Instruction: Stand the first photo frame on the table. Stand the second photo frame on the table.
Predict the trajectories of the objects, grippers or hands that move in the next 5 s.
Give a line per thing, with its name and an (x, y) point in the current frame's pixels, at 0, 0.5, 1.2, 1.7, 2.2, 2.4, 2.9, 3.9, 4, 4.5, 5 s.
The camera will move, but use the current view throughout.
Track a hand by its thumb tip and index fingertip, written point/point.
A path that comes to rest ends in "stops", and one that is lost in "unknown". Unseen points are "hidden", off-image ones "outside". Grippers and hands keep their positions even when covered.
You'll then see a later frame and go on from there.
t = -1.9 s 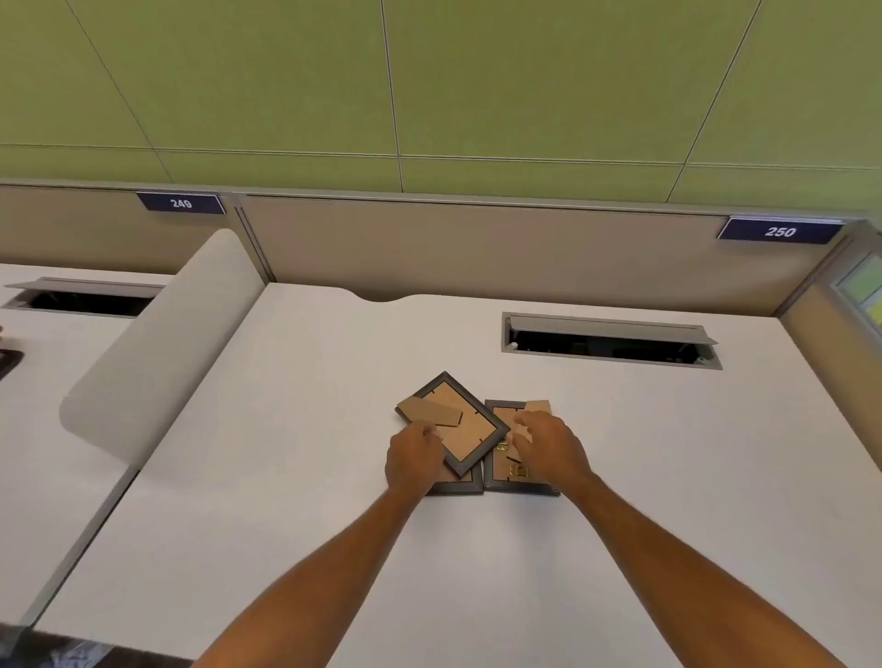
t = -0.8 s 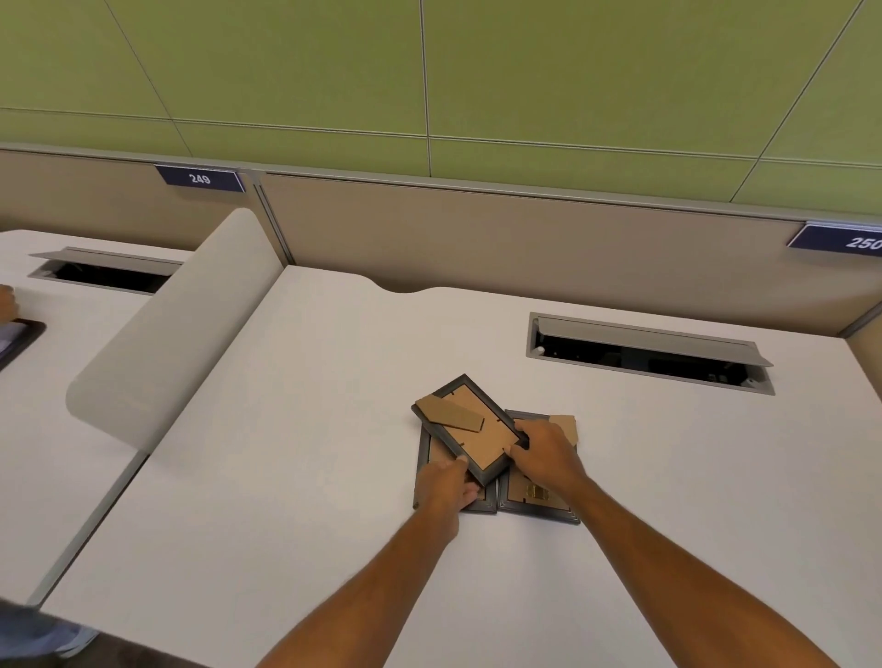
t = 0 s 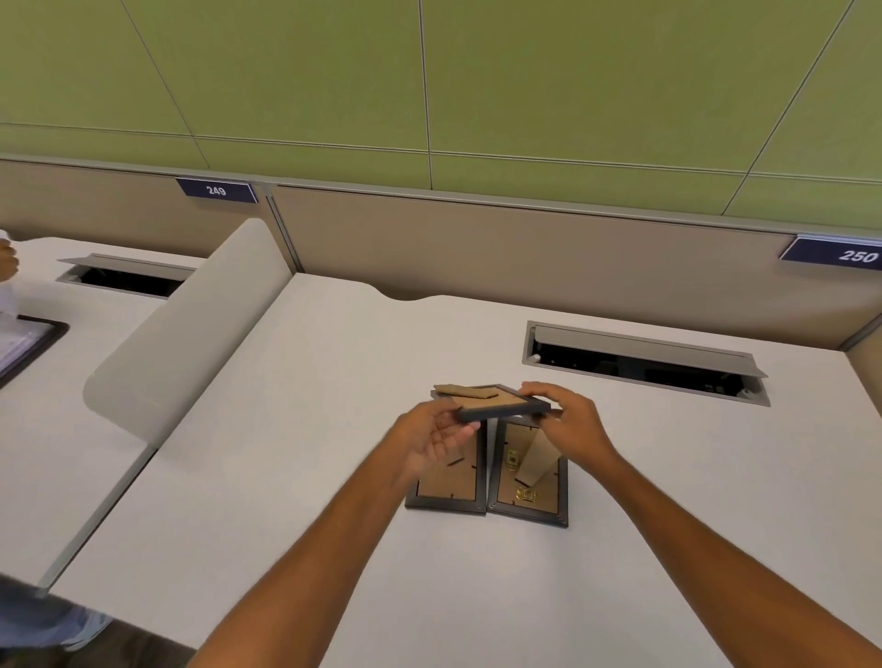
brown photo frame with donut picture: (491, 402) (500, 402) (435, 407) (376, 375) (358, 377) (361, 379) stops
brown photo frame with birthday picture: (451, 468) (451, 468) (451, 468) (451, 468) (451, 468) (451, 468) (451, 468) (451, 468) (451, 468) (450, 459) (454, 451)
left hand: (464, 408)/(463, 413) (453, 363)/(456, 406) (367, 359)/(426, 390) (322, 331)/(367, 357) (308, 338)/(349, 361) (311, 339)/(352, 364) (305, 354)/(340, 377) (396, 484)/(398, 490) (400, 488)/(401, 490) (411, 483)/(413, 488) (421, 465)/(427, 474)
right hand: (535, 417)/(522, 393) (533, 382)/(527, 367) (458, 380)/(453, 365) (398, 351)/(396, 342) (378, 355)/(376, 347) (381, 356)/(378, 349) (388, 365)/(394, 351) (477, 483)/(476, 476) (478, 487)/(476, 480) (479, 495)/(477, 479) (474, 504)/(473, 478)

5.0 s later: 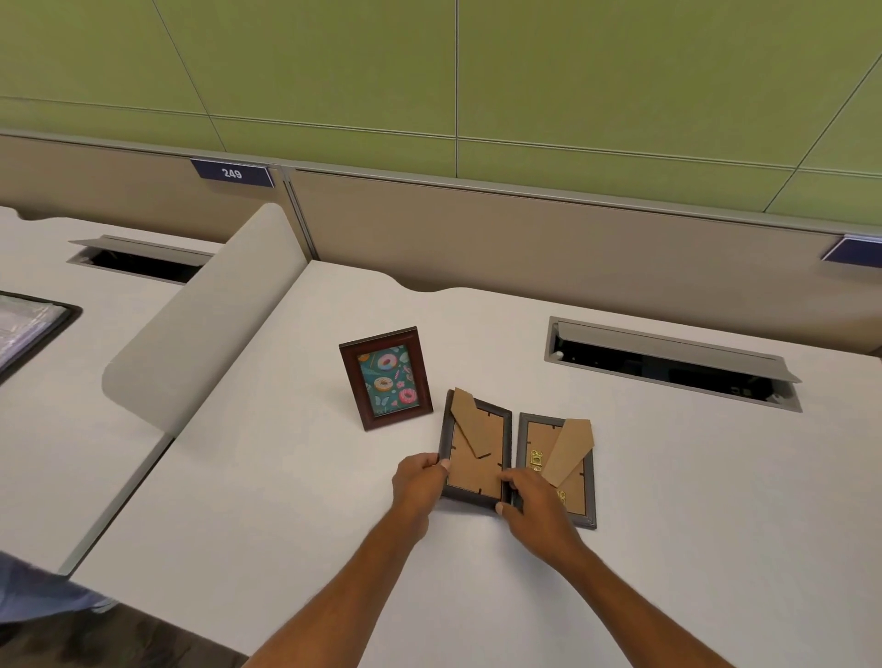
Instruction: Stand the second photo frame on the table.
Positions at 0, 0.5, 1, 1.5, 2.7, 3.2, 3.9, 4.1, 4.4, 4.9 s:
brown photo frame with birthday picture: (475, 449) (489, 435) (504, 444) (510, 435) (507, 437) (502, 422) (494, 360) stops
left hand: (445, 464)/(451, 473) (452, 445)/(452, 449) (470, 425)/(469, 439) (452, 396)/(479, 424) (460, 420)/(472, 430) (458, 410)/(468, 413) (457, 351)/(471, 359) (454, 341)/(470, 347) (456, 339)/(470, 344) (462, 344)/(471, 356)
right hand: (498, 505)/(497, 478) (536, 492)/(518, 437) (541, 467)/(517, 428) (526, 431)/(527, 411) (524, 412)/(527, 402) (528, 375)/(512, 395) (542, 307)/(500, 339) (538, 308)/(498, 335) (534, 313)/(498, 331) (536, 322)/(503, 337)

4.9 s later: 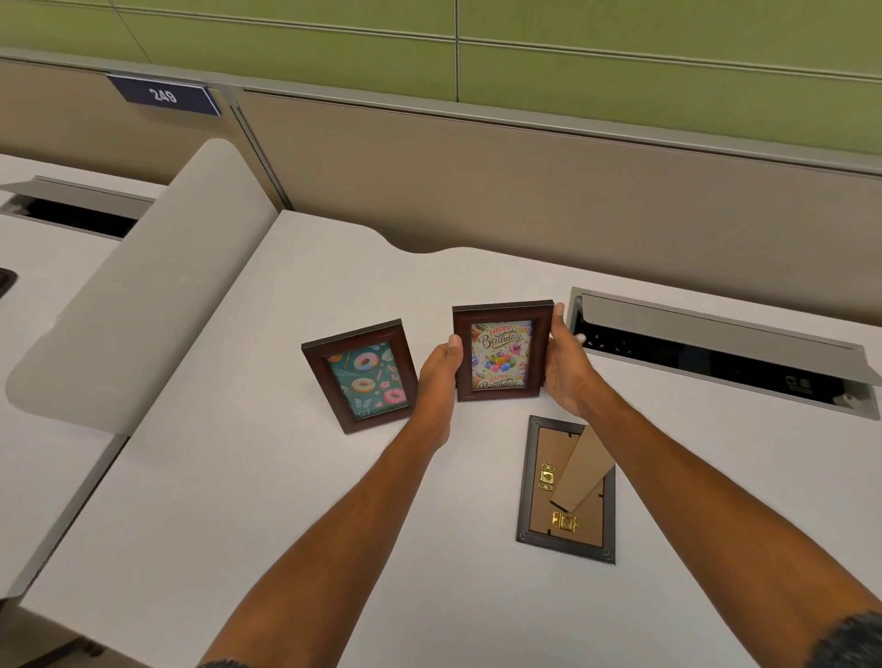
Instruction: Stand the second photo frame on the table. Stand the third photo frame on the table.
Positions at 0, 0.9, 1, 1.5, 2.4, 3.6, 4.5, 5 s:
black photo frame with flower picture: (569, 486) (569, 486) (569, 486) (567, 477) (573, 476) (569, 484) (533, 507) (426, 513)
left hand: (461, 339)/(472, 351) (496, 496)/(487, 475) (502, 506)/(493, 483) (529, 523)/(517, 502) (512, 507)/(532, 470) (520, 484)/(535, 482) (460, 482)/(511, 487) (340, 512)/(397, 490)
right hand: (557, 310)/(514, 326) (624, 482)/(615, 488) (620, 502)/(610, 507) (629, 516)/(617, 527) (639, 521)/(634, 515) (666, 470)/(619, 466) (599, 465)/(552, 477) (472, 459)/(446, 470)

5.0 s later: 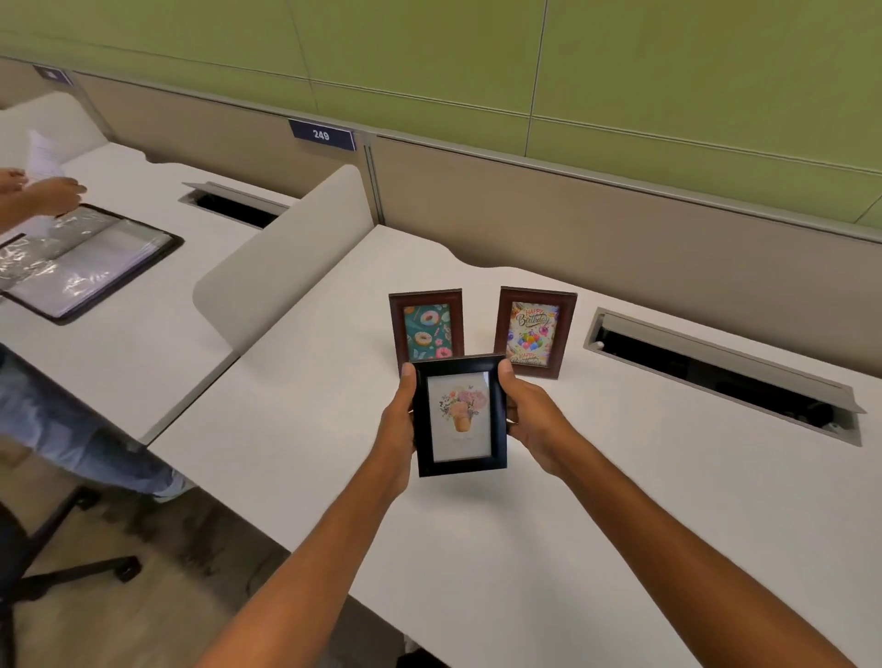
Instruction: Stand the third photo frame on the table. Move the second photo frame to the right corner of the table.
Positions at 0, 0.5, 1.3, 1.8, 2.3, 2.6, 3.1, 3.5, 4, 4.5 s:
black photo frame with flower picture: (459, 416) (358, 378) (339, 346) stops
left hand: (411, 368)/(446, 376) (299, 335)/(346, 346) (286, 311)/(323, 318) (294, 318)/(325, 322) (290, 331)/(321, 345) (284, 380)/(308, 399) (422, 378)/(439, 398) (508, 338)/(498, 340) (500, 317)/(505, 316) (504, 320)/(504, 315)
right hand: (501, 365)/(480, 382) (386, 321)/(376, 338) (370, 336)/(378, 345) (376, 341)/(381, 350) (385, 345)/(395, 354) (422, 349)/(409, 367) (539, 361)/(519, 380) (599, 324)/(580, 344) (583, 287)/(549, 311) (589, 290)/(549, 312)

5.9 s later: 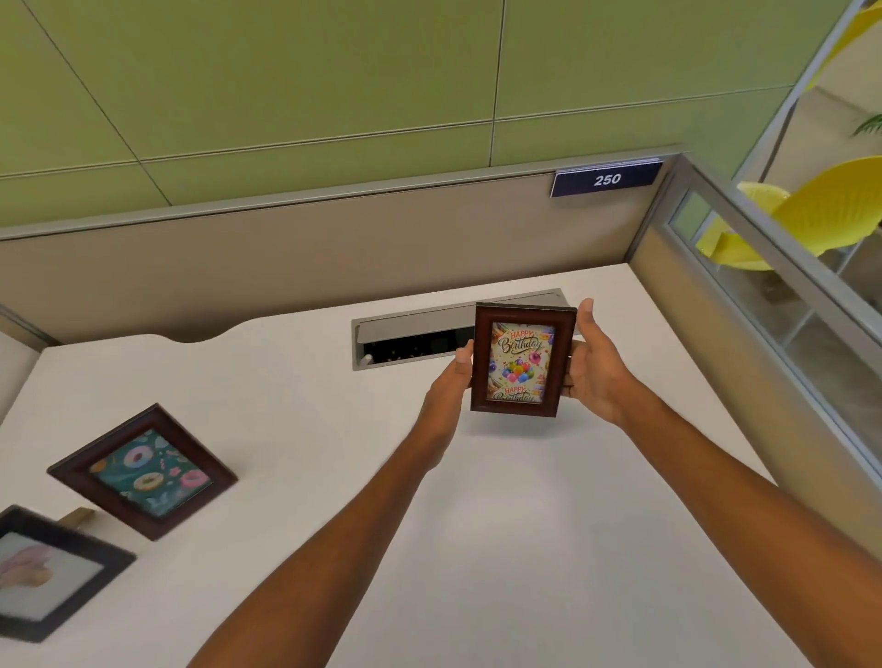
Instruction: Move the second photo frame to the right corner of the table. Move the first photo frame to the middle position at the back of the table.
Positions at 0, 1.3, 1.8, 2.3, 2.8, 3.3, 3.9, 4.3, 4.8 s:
brown photo frame with birthday picture: (521, 361) (612, 274) (612, 280) stops
left hand: (472, 344)/(479, 340) (598, 231)/(602, 245) (597, 235)/(602, 244) (578, 256)/(570, 260) (498, 326)/(501, 327) (328, 411)/(340, 404) (116, 505)/(134, 494) (99, 509)/(90, 506) (137, 509)/(75, 510)
right hand: (588, 301)/(539, 328) (692, 213)/(645, 237) (692, 223)/(646, 244) (678, 269)/(660, 286) (574, 324)/(561, 347) (426, 381)/(416, 404) (255, 430)/(256, 459) (197, 417)/(210, 441) (164, 393)/(185, 418)

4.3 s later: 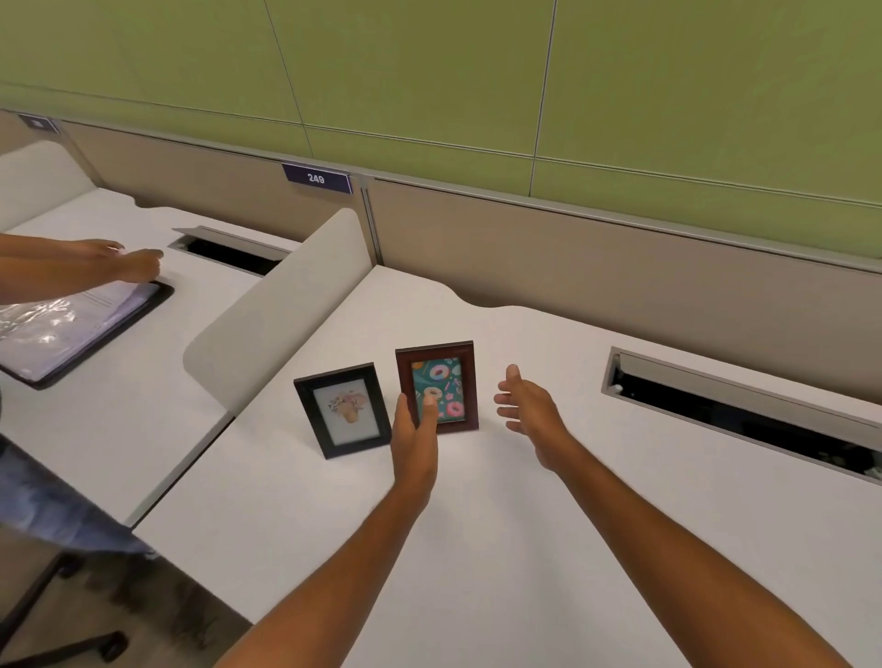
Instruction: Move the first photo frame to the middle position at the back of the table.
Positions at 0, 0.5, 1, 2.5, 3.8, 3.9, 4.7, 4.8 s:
brown photo frame with donut picture: (438, 388) (438, 388) (438, 388) (579, 330) stops
left hand: (431, 397)/(412, 391) (433, 410)/(395, 387) (433, 414)/(401, 384) (549, 343)/(547, 312) (544, 349)/(526, 328) (538, 352)/(521, 331) (467, 400)/(478, 386) (445, 418)/(456, 406)
right hand: (511, 368)/(498, 390) (492, 337)/(479, 362) (480, 325)/(449, 354) (644, 281)/(600, 302) (649, 286)/(615, 311) (652, 287)/(630, 310) (514, 344)/(502, 359) (496, 351)/(484, 366)

